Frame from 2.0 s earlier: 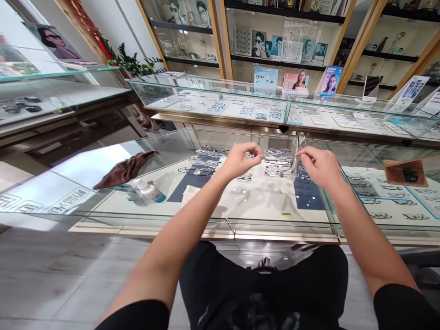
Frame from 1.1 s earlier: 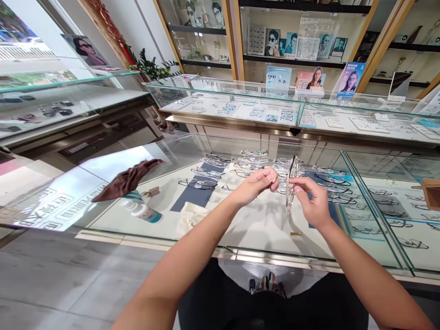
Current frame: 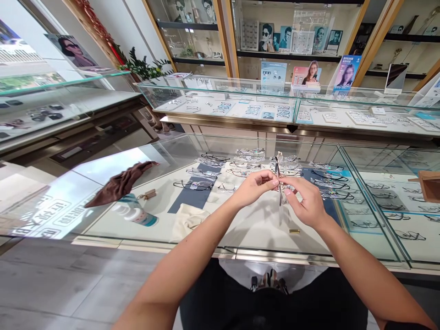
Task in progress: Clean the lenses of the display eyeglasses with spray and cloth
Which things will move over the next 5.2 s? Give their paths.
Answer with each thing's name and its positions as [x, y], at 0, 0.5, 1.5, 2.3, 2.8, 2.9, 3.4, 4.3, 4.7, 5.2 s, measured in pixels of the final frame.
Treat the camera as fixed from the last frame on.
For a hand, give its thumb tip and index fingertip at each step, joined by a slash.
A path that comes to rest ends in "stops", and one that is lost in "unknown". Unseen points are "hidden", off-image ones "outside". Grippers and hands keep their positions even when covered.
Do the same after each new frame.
thin metal-framed eyeglasses: [279, 181] [280, 178] [290, 172] [300, 162] [322, 151] [323, 150] [319, 148] stops
left hand: [281, 182]/[275, 186] [281, 179]/[275, 183] [259, 162]/[256, 155] [280, 181]/[278, 176] [245, 170]/[245, 169] [245, 169]/[245, 169] [246, 164]/[248, 165] [237, 178]/[239, 179] [236, 169]/[238, 166] [196, 182]/[197, 178]
right hand: [285, 190]/[274, 181] [286, 182]/[286, 180] [296, 174]/[300, 177] [311, 166]/[310, 168] [325, 159]/[323, 161] [325, 159]/[323, 161] [320, 159]/[318, 160] stops

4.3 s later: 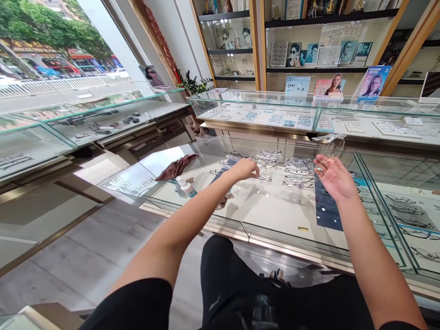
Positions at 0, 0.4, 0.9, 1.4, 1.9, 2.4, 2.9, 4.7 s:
thin metal-framed eyeglasses: [329, 154] [329, 153] [328, 154] [327, 152] [338, 152] [360, 151] [371, 152] [309, 142]
left hand: [255, 176]/[257, 177] [255, 168]/[258, 166] [222, 176]/[224, 172] [228, 170]/[229, 168] [246, 163]/[247, 161] [298, 183]/[295, 182] [335, 194]/[334, 183] unknown
right hand: [329, 160]/[329, 163] [328, 161]/[328, 163] [327, 161]/[327, 164] [327, 162]/[327, 164] [339, 159]/[338, 160] [362, 155]/[360, 157] [372, 153]/[370, 156] [309, 142]/[313, 142]

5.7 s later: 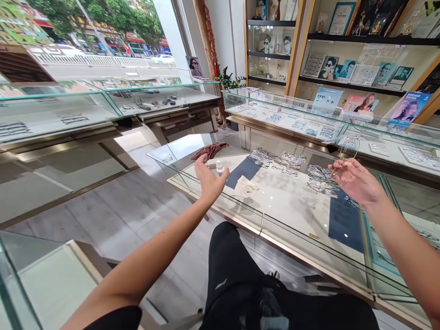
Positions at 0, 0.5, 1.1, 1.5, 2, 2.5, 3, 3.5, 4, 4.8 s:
thin metal-framed eyeglasses: [342, 156] [344, 157] [332, 170] [330, 170] [324, 170] [321, 173] [330, 168] [337, 167] stops
small white spray bottle: [220, 169] [292, 146] [308, 166] [311, 165] [305, 165] [310, 169] [315, 174] [251, 137] [228, 150] [231, 152]
left hand: [224, 166]/[210, 155] [295, 150]/[287, 152] [303, 150]/[303, 174] [307, 149]/[311, 167] [295, 145]/[297, 172] [312, 160]/[304, 178] [318, 172]/[305, 182] [255, 144]/[253, 141] [234, 158]/[231, 153] [239, 192]/[233, 189]
right hand: [347, 163]/[346, 165] [343, 163]/[341, 165] [331, 171]/[329, 175] [327, 171]/[326, 176] [321, 173]/[320, 178] [319, 175]/[317, 180] [330, 171]/[327, 175] [335, 169]/[335, 173] stops

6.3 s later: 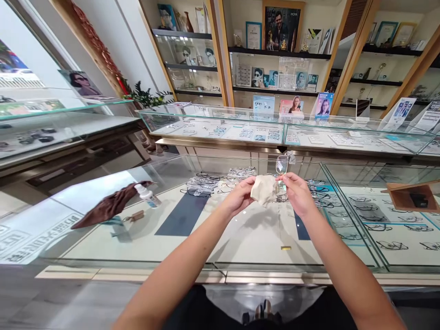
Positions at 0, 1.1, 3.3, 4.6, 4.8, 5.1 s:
thin metal-framed eyeglasses: [282, 176] [274, 180] [261, 150] [285, 138] stops
cream cleaning cloth: [264, 190] [269, 200] [262, 170] [281, 163] [277, 164] [284, 159]
left hand: [259, 187]/[260, 183] [271, 197]/[268, 189] [271, 153]/[263, 160] [291, 155]/[284, 156] [281, 142]/[273, 158] [289, 152]/[285, 156]
right hand: [281, 176]/[281, 180] [272, 182]/[272, 187] [250, 179]/[252, 192] [281, 135]/[278, 140] [276, 136]/[271, 141] [281, 133]/[278, 137]

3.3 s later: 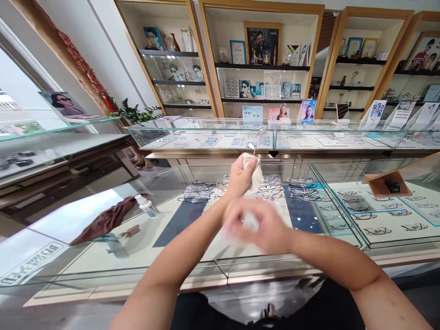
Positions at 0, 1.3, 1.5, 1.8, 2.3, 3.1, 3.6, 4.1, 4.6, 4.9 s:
thin metal-framed eyeglasses: [251, 154] [271, 142] [269, 141] [271, 140] [268, 141] [259, 154] stops
cream cleaning cloth: [253, 171] [269, 164] [266, 166] [271, 161] [267, 163] [254, 151] stops
left hand: [260, 155]/[254, 163] [276, 155]/[272, 157] [267, 145]/[262, 160] [274, 153]/[273, 157] [262, 141]/[264, 160] [260, 150]/[261, 151] [253, 143]/[259, 150] [251, 137]/[255, 153] [248, 134]/[254, 153] [263, 148]/[258, 147]
right hand: [242, 177]/[245, 189] [266, 139]/[265, 144] [262, 140]/[259, 145] [267, 138]/[265, 142] [266, 140]/[264, 144] [259, 157]/[260, 164] [258, 154]/[260, 163] [257, 155]/[260, 165] [255, 157]/[257, 167] [259, 155]/[259, 166]

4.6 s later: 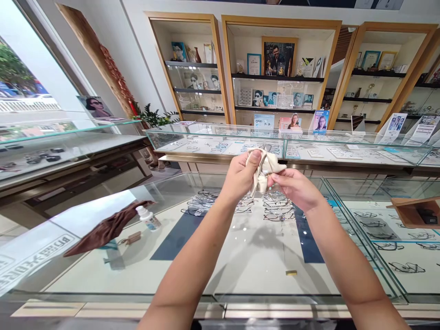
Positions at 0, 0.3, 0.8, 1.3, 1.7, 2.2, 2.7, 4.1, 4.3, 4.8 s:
thin metal-framed eyeglasses: [268, 170] [272, 170] [273, 169] [280, 162] [281, 169] [282, 167] [273, 155] [286, 172] [284, 173] [280, 152]
cream cleaning cloth: [265, 170] [266, 168] [259, 166] [248, 163] [260, 174] [259, 171] [260, 169] [260, 171] [260, 174] [239, 163]
left hand: [264, 149]/[267, 169] [280, 166]/[273, 163] [249, 142]/[257, 160] [266, 158]/[252, 171] [289, 180]/[275, 148] [284, 172]/[270, 147] [248, 150]/[264, 146] [289, 185]/[282, 149] [290, 188]/[284, 159] [272, 159]/[257, 143]
right hand: [270, 175]/[270, 185] [274, 174]/[273, 184] [276, 171]/[273, 180] [296, 158]/[297, 172] [294, 168]/[298, 183] [297, 166]/[300, 180] [273, 170]/[271, 177] [294, 173]/[301, 186] [293, 176]/[300, 189] [302, 163]/[305, 146]

